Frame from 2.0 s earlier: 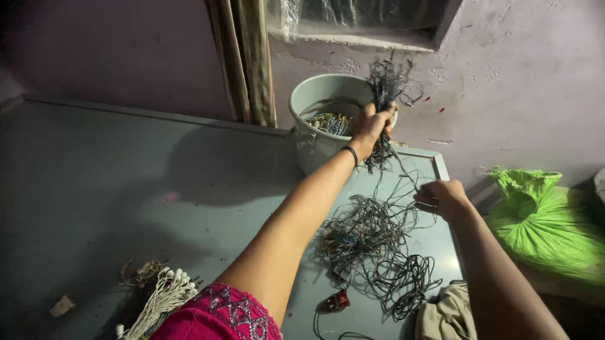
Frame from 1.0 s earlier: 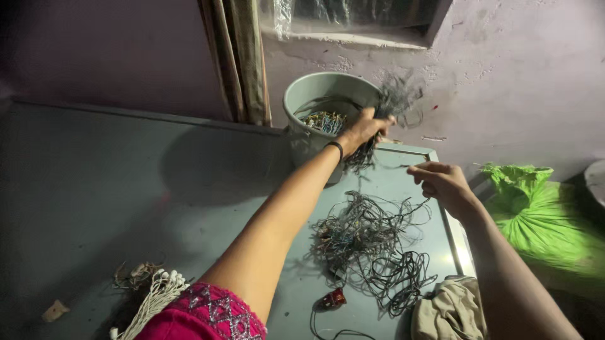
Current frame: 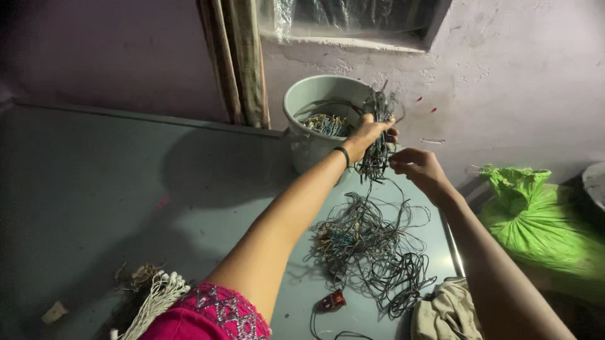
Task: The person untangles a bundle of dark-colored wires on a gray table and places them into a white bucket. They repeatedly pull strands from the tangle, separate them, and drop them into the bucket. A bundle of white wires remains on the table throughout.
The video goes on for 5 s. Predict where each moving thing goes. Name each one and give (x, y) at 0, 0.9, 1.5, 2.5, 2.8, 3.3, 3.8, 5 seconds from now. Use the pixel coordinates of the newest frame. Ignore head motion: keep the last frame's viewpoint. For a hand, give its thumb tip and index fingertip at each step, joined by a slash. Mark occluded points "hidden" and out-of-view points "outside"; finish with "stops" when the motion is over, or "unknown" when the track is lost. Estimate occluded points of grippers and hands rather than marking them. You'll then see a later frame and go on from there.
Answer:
bundle of dark string-light wires: (378, 132) (390, 129) (407, 160) (396, 150) (397, 153) (372, 146) (392, 150) (399, 172)
left hand: (394, 121)/(393, 127) (400, 135)/(400, 132) (407, 173)/(411, 176) (404, 153)/(400, 155) (401, 155)/(393, 149) (387, 146)/(379, 137) (390, 153)/(389, 154) (397, 188)/(401, 186)
right hand: (396, 167)/(393, 161) (401, 152)/(400, 152) (454, 146)/(457, 141) (393, 169)/(390, 176) (392, 169)/(394, 177) (421, 196)/(415, 200) (417, 185)/(413, 191) (425, 168)/(421, 169)

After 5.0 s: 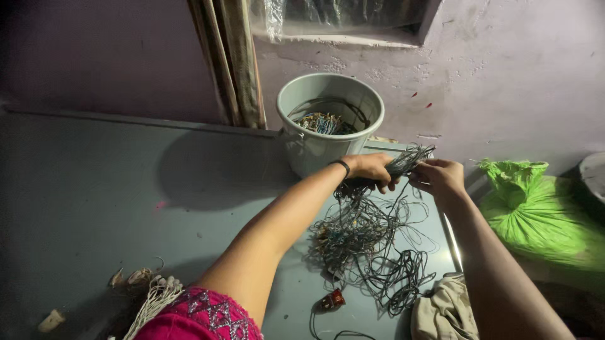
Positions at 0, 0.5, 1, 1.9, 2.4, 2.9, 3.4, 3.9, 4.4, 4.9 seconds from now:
bundle of dark string-light wires: (394, 168) (400, 161) (399, 115) (385, 103) (382, 105) (385, 115) (401, 144) (415, 169) (415, 187) (411, 192)
left hand: (393, 185)/(396, 182) (409, 175)/(409, 172) (421, 115)/(419, 122) (405, 98)/(409, 105) (399, 104)/(403, 109) (398, 117)/(401, 120) (417, 149)/(413, 155) (423, 188)/(423, 195) (421, 207)/(414, 213) (406, 220)/(402, 219)
right hand: (420, 162)/(416, 164) (428, 148)/(425, 151) (402, 187)/(394, 173) (402, 159)/(397, 150) (389, 159)/(386, 156) (398, 140)/(391, 142) (444, 123)/(416, 139) (469, 145)/(427, 142) (436, 141)/(435, 144) (455, 148)/(457, 151)

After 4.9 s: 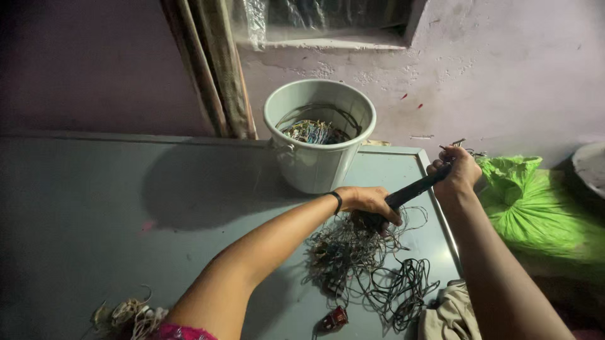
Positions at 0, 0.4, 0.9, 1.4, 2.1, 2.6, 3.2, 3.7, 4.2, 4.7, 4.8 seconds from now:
bundle of dark string-light wires: (405, 195) (388, 170) (376, 143) (368, 135) (365, 139) (372, 150) (374, 161) (396, 192) (409, 200) (418, 200) (419, 197)
left hand: (400, 225)/(396, 224) (393, 190)/(395, 194) (388, 155)/(397, 155) (382, 137)/(389, 138) (378, 140)/(391, 138) (387, 151)/(399, 149) (386, 170)/(386, 172) (393, 221)/(388, 223) (398, 223)/(390, 222) (417, 217)/(425, 213) (418, 213)/(428, 204)
right hand: (448, 149)/(450, 151) (476, 149)/(436, 149) (377, 209)/(371, 209) (379, 222)/(382, 206) (396, 186)/(387, 190) (393, 182)/(386, 185) (443, 162)/(405, 167) (428, 151)/(427, 154) (451, 169)/(453, 173) (479, 176)/(458, 177) (482, 184)/(455, 188)

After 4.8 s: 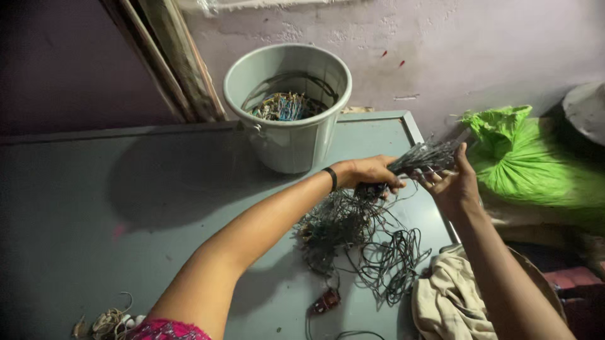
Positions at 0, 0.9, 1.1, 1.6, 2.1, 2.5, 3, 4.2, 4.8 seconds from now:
bundle of dark string-light wires: (402, 166) (393, 155) (378, 164) (383, 192) (383, 190) (365, 191) (362, 195) (353, 140) (349, 159)
left hand: (401, 184)/(411, 173) (409, 150)/(409, 146) (392, 156)/(394, 153) (398, 198)/(397, 189) (392, 197)/(386, 187) (373, 205)/(382, 199) (371, 205)/(379, 204) (362, 156)/(373, 145) (359, 172)/(367, 157)
right hand: (466, 146)/(439, 152) (402, 193)/(385, 199) (398, 204)/(384, 213) (405, 200)/(408, 208) (409, 210)/(415, 210) (425, 209)/(425, 209) (425, 188)/(423, 185) (370, 202)/(373, 189) (399, 162)/(387, 168)

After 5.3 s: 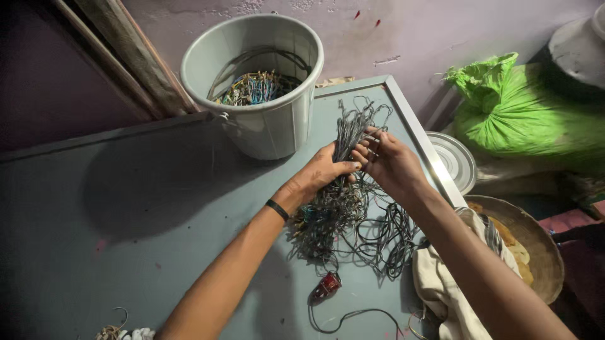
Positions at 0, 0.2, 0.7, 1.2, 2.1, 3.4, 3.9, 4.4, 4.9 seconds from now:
bundle of dark string-light wires: (344, 153) (343, 153) (322, 149) (308, 133) (332, 147) (325, 138) (317, 141) (315, 148) (325, 151)
left hand: (358, 165)/(360, 154) (355, 169)/(361, 158) (334, 145)/(340, 137) (317, 127)/(324, 119) (350, 155)/(357, 144) (338, 145)/(348, 146) (330, 142)/(344, 131) (331, 142)/(342, 128) (343, 156)/(351, 153)
right hand: (385, 132)/(368, 129) (377, 133)/(363, 132) (347, 179)/(348, 171) (379, 196)/(385, 186) (394, 129)/(361, 146) (349, 169)/(328, 178) (346, 188)/(340, 179) (363, 159)/(361, 159) (391, 125)/(351, 143)

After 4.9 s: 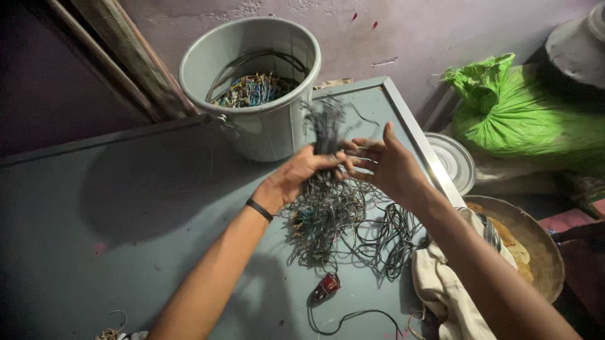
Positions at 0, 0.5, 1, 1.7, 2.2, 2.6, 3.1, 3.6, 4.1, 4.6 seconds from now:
bundle of dark string-light wires: (326, 151) (372, 182) (320, 153) (319, 156) (326, 179) (326, 179) (327, 181) (314, 179) (308, 175) (308, 172)
left hand: (343, 156)/(352, 152) (381, 217)/(375, 217) (334, 148)/(338, 159) (336, 160)/(343, 168) (334, 189)/(336, 185) (341, 195)/(340, 190) (340, 191)/(339, 192) (328, 184)/(334, 178) (325, 169)/(326, 171) (324, 154)/(328, 154)
right hand: (392, 124)/(352, 143) (388, 120)/(388, 125) (366, 156)/(334, 162) (343, 182)/(343, 183) (348, 188)/(348, 187) (340, 189)/(340, 185) (341, 191)/(337, 183) (349, 179)/(351, 171) (319, 200)/(322, 187) (326, 205)/(326, 202)

